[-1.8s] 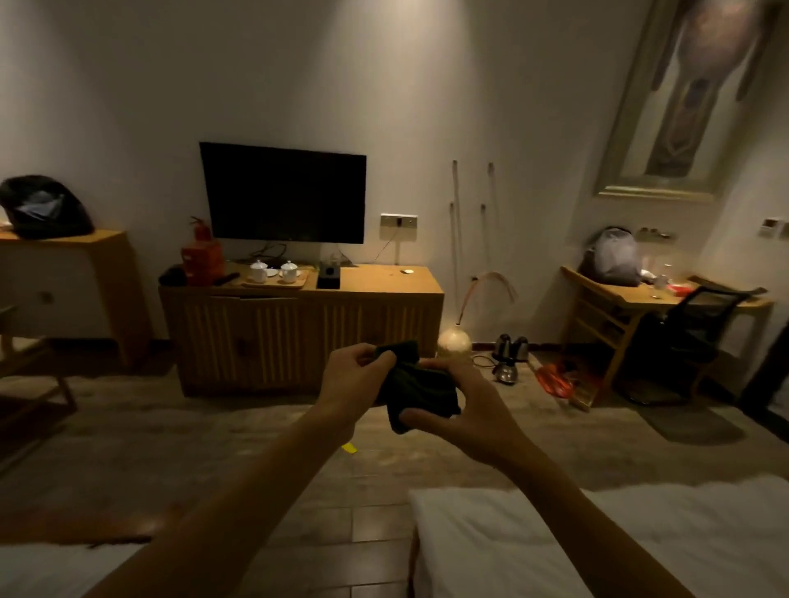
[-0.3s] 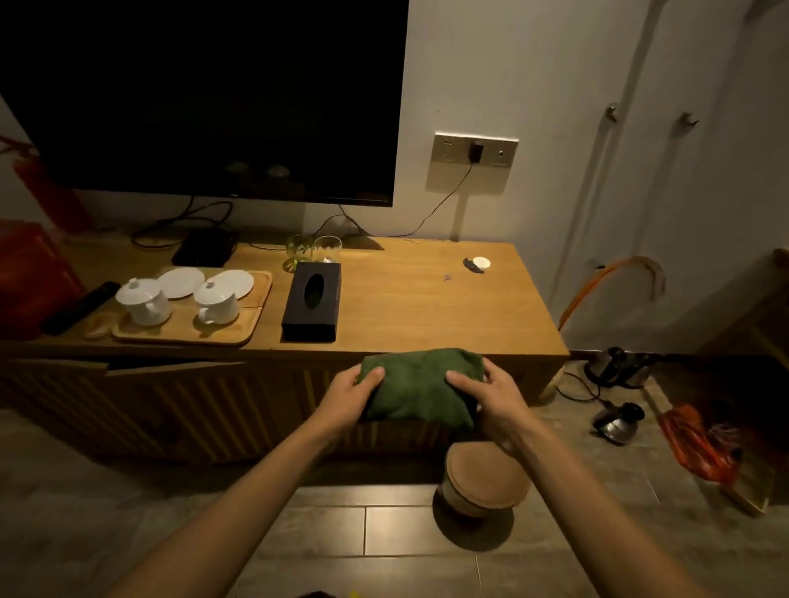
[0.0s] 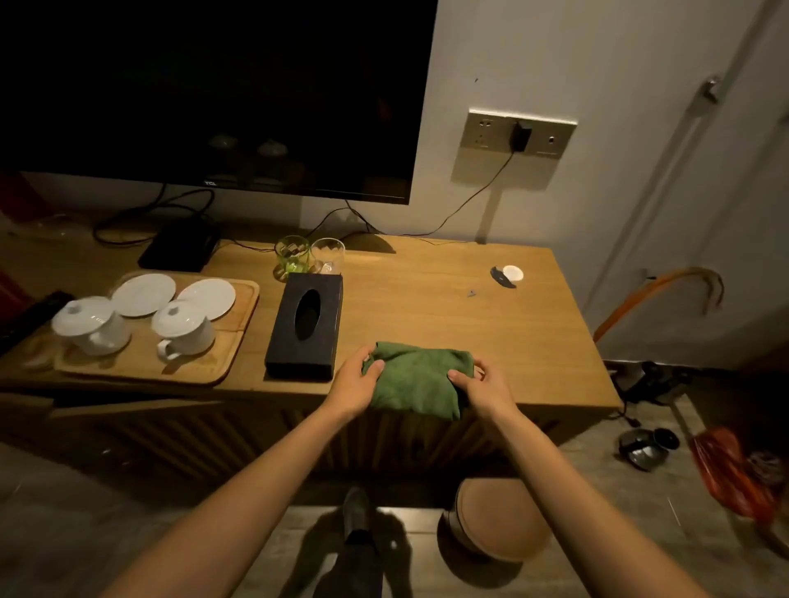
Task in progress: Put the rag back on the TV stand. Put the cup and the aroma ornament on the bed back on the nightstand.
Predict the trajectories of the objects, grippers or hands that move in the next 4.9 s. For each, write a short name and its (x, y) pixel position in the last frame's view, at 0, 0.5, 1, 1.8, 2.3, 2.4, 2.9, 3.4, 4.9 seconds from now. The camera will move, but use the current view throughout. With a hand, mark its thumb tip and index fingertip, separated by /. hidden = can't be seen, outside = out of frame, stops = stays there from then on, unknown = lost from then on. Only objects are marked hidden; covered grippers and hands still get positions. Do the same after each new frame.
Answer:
green rag: (417, 379) (403, 348) (402, 339) hidden hidden hidden hidden hidden hidden
left hand: (382, 359)/(382, 348) (372, 342)/(370, 348) (356, 293)/(348, 265) unknown
right hand: (449, 372)/(457, 361) (439, 350)/(447, 341) (396, 277)/(396, 269) unknown

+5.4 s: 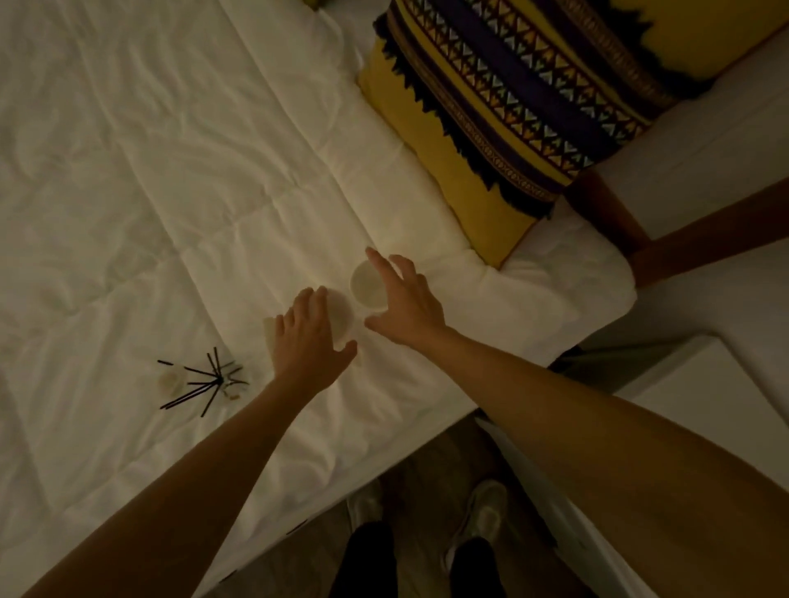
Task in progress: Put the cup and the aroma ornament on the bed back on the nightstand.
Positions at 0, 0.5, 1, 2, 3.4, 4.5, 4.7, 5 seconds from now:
white cup: (335, 314) (410, 302) (725, 382) (755, 395) hidden (768, 392) stops
white cup: (371, 284) (497, 312) outside outside hidden hidden outside outside
reed diffuser with white flower: (207, 382) (207, 382) (207, 382) (207, 382) (207, 382) (233, 354) (323, 339) (592, 401)
small white sign card: (270, 335) (270, 335) (270, 335) (270, 335) (270, 335) (396, 380) (485, 408) (694, 498)
left hand: (358, 344)/(318, 290) (429, 350)/(419, 271) (735, 424)/(778, 362) (746, 430)/outside (103, 461)/(9, 367) (258, 372)/(248, 360) (348, 362)/(340, 351) (615, 422)/(624, 412)
right hand: (370, 319)/(373, 247) (477, 340)/(534, 279) (772, 452)/outside (763, 448)/outside (281, 404)/(306, 343) (398, 398)/(402, 382) (491, 427)/(494, 410) (685, 514)/(720, 467)

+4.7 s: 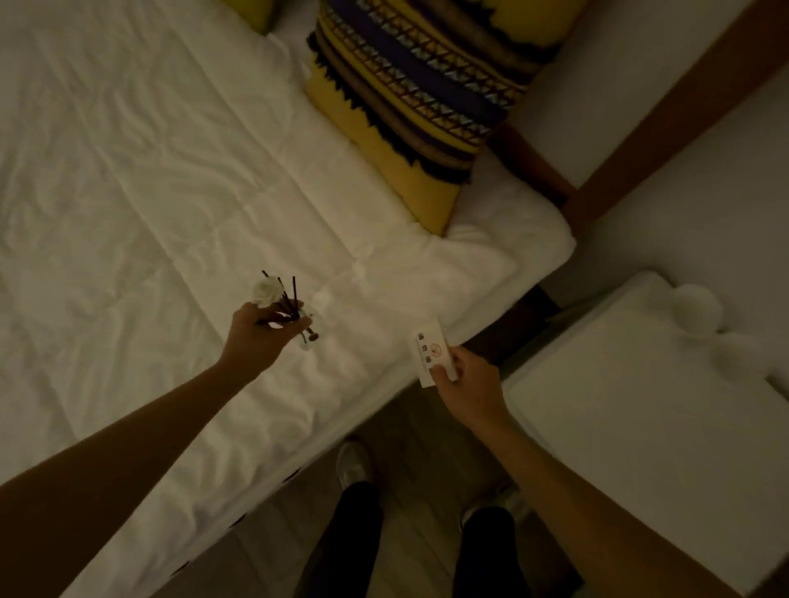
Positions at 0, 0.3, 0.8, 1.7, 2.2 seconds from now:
reed diffuser with white flower: (282, 308) (484, 324) (739, 407) (771, 400) (785, 412)
small white sign card: (430, 353) (617, 405) outside outside outside
left hand: (305, 324)/(299, 317) (519, 341)/(519, 330) (753, 435)/(771, 425) outside/(779, 404) outside/(787, 395)
right hand: (434, 366)/(440, 354) (599, 417)/(626, 373) outside outside outside

